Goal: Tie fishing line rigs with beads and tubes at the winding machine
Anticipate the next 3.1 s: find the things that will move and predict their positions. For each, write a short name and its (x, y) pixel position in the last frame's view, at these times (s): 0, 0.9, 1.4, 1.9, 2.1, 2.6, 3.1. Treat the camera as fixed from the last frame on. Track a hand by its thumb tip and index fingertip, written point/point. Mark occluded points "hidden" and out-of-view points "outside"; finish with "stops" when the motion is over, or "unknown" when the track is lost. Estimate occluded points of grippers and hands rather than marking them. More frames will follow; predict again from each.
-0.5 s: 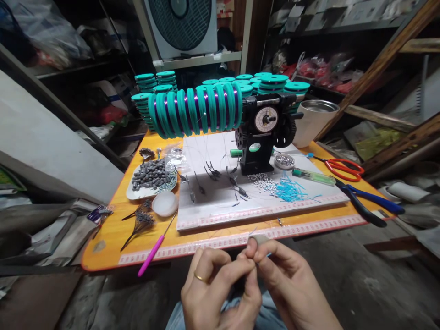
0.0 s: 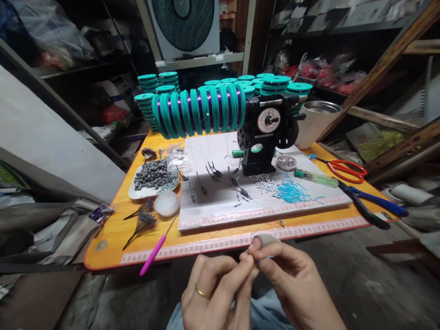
green lighter: (316, 178) (316, 178) (327, 198) (341, 223) (307, 273) (282, 265) (295, 270)
fishing line with small blue tube: (252, 259) (251, 261) (262, 253) (271, 247) (275, 253) (269, 249) (269, 250)
right hand: (255, 262)/(256, 260) (248, 264)/(251, 272) (308, 180)/(295, 173) (338, 230)/(307, 239) (295, 246)/(290, 288) (269, 246)/(270, 272) (289, 244)/(280, 280)

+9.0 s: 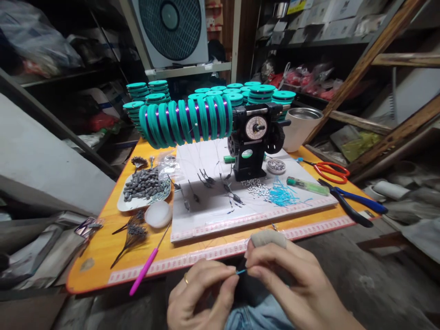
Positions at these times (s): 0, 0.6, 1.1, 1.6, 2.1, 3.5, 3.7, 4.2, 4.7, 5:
fishing line with small blue tube: (241, 271) (237, 221) (228, 220) (233, 219) (233, 219) (234, 221) (238, 225) (225, 270) (225, 282) (223, 282)
left hand: (229, 270)/(232, 272) (207, 231)/(213, 229) (205, 233)/(214, 228) (200, 240)/(210, 225) (199, 242)/(209, 227) (202, 234)/(213, 227) (201, 238)/(213, 231) (209, 270)/(220, 270) (227, 283)/(220, 279) (224, 284)/(217, 284)
right hand: (255, 261)/(253, 270) (268, 220)/(262, 212) (253, 226)/(244, 214) (266, 225)/(255, 211) (268, 224)/(255, 214) (270, 228)/(256, 215) (271, 239)/(258, 217) (238, 270)/(231, 273) (238, 283)/(231, 298) (239, 282)/(230, 292)

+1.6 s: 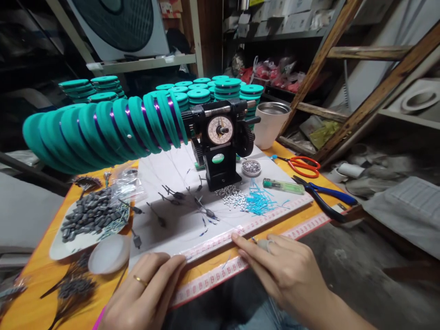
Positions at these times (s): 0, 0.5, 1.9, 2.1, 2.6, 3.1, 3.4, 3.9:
fishing line with small blue tube: (208, 247) (209, 248) (209, 251) (211, 262) outside outside outside outside
left hand: (168, 286)/(181, 261) (168, 288)/(181, 262) (171, 278)/(183, 265) (168, 286)/(181, 277) outside outside outside outside
right hand: (245, 251)/(232, 233) (247, 250)/(232, 237) (250, 253)/(234, 237) (252, 272)/(233, 250) outside outside outside (204, 326)/(174, 312)

